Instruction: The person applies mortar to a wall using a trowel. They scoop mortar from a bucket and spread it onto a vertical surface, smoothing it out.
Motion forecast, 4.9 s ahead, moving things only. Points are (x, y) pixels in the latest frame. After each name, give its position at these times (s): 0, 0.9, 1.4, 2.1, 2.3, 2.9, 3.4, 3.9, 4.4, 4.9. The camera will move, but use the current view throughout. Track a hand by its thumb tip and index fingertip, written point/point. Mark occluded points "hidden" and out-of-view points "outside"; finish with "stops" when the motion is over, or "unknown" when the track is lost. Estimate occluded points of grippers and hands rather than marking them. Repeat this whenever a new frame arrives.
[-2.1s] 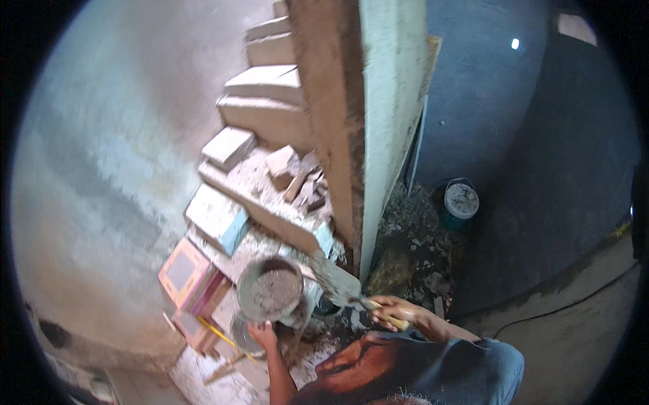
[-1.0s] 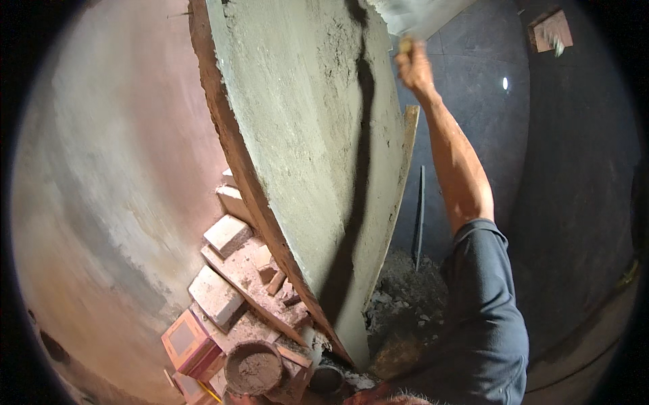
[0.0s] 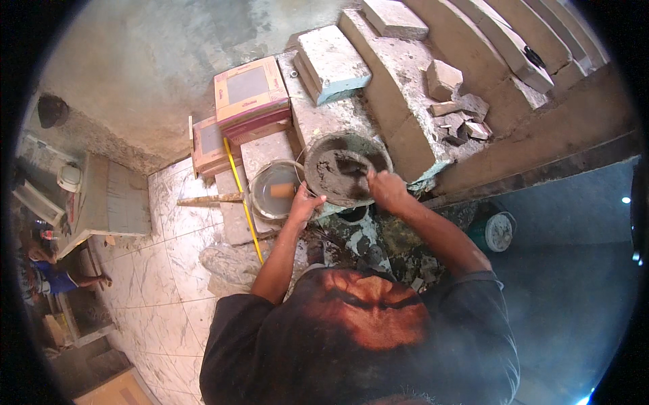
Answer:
metal trowel with wooden handle: (355, 167) (370, 192) (366, 184) (417, 225) (472, 252) hidden (574, 190) (394, 170) (371, 184) (377, 198)
grey bucket of mortar: (347, 170) (371, 167) (350, 171) (333, 168) (335, 162) (342, 167) (327, 166) (344, 169) (361, 171) (372, 173)
left hand: (325, 196)/(317, 178) (362, 205)/(345, 179) (331, 199)/(322, 181) (312, 198)/(297, 180) (314, 190)/(301, 177) (317, 197)/(310, 188) (300, 191)/(288, 182) (321, 193)/(309, 178) (346, 197)/(327, 175) (359, 201)/(343, 174)
right hand: (379, 184)/(379, 174) (376, 189)/(374, 194) (387, 212)/(380, 210) (415, 271)/(412, 257) (460, 287)/(460, 274) unknown

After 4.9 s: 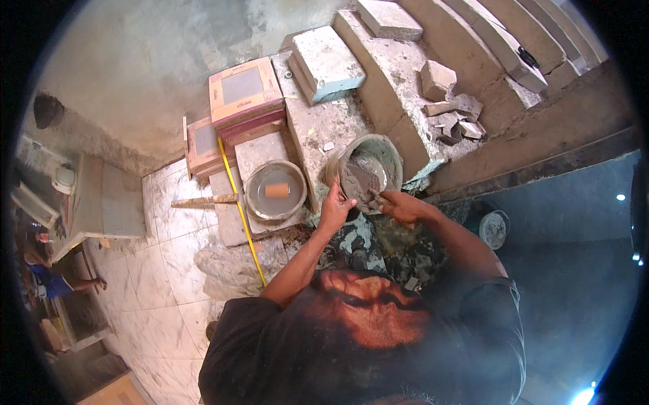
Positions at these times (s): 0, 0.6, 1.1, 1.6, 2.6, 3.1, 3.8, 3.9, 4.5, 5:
metal trowel with wooden handle: (372, 197) (374, 180) (403, 209) (590, 262) (485, 198) (364, 191) (372, 203) (375, 204) (407, 214) (573, 266)
grey bucket of mortar: (367, 172) (352, 166) (325, 167) (335, 163) (342, 170) (365, 172) (375, 174) (375, 174) (329, 162) (338, 159)
left hand: (354, 200)/(338, 174) (328, 191)/(314, 171) (304, 190)/(297, 174) (304, 189)/(300, 179) (314, 188)/(306, 171) (346, 196)/(331, 169) (357, 204)/(345, 176) (356, 204)/(345, 176) (301, 180)/(293, 163) (305, 181)/(302, 163)
right hand: (380, 207)/(379, 197) (393, 208)/(385, 207) (414, 253)/(409, 242) (571, 275)/(572, 263) (479, 255)/(484, 232) (387, 206)/(382, 192) (381, 198)/(379, 203) (388, 197)/(384, 204) (420, 253)/(412, 244) (551, 294)/(552, 270)

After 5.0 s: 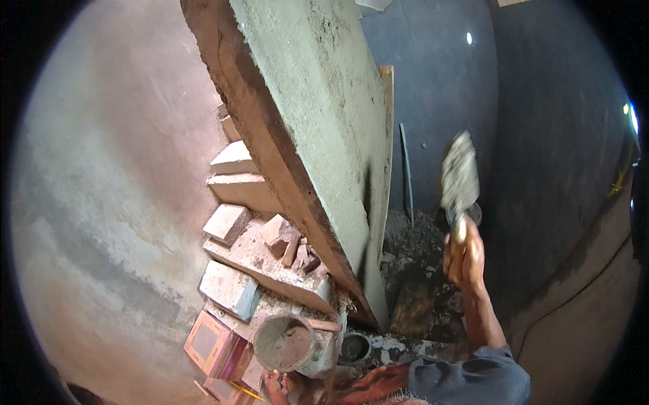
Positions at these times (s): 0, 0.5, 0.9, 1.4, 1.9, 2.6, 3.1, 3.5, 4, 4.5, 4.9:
metal trowel with wooden handle: (460, 187) (499, 30) (418, 186) (374, 114) (320, 82) (310, 57) (308, 34) (315, 14) (357, 15) (321, 52) (364, 31)
left hand: (277, 373)/(266, 365) (273, 371)/(262, 366) (273, 375)/(263, 368) (274, 373)/(263, 369) (279, 369)/(266, 367) (275, 364)/(261, 362) (271, 360)/(258, 357) (272, 357)/(259, 354) (275, 353)/(263, 350) stops
right hand: (474, 237)/(458, 218) (425, 58)/(445, 48) (411, 238)/(416, 221) (402, 147)/(398, 143) (360, 106)/(356, 115) (353, 83)/(346, 90) (353, 58)/(358, 62) (355, 30)/(360, 39) (375, 30)/(375, 49) (354, 68)/(356, 79) (378, 51)/(380, 56)

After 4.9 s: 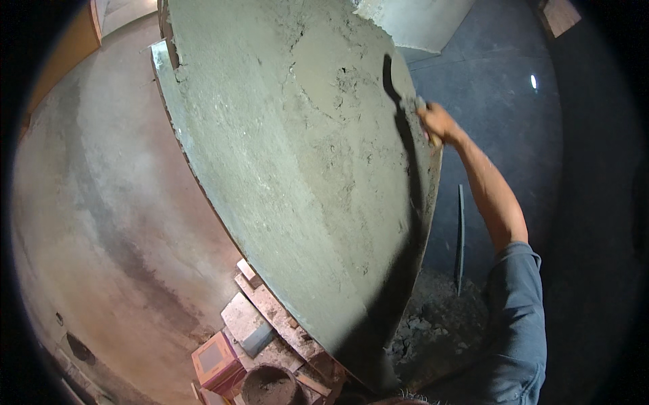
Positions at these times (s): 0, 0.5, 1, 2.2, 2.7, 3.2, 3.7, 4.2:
metal trowel with wooden handle: (403, 83) (354, 52) (404, 60) (368, 82) (364, 70) (369, 221) (398, 336) (284, 379)
left hand: (262, 394)/(253, 388) (262, 398)/(253, 392) (263, 404)/(253, 399) outside/(251, 404) outside/(253, 404) outside/(246, 404) outside outside/(262, 401)
right hand: (418, 109)/(423, 115) (376, 69)/(382, 83) (422, 84)/(428, 90) (390, 101)/(396, 110) (384, 94)/(384, 108) (397, 252)/(405, 246) (382, 377)/(393, 361) (306, 386)/(306, 376)

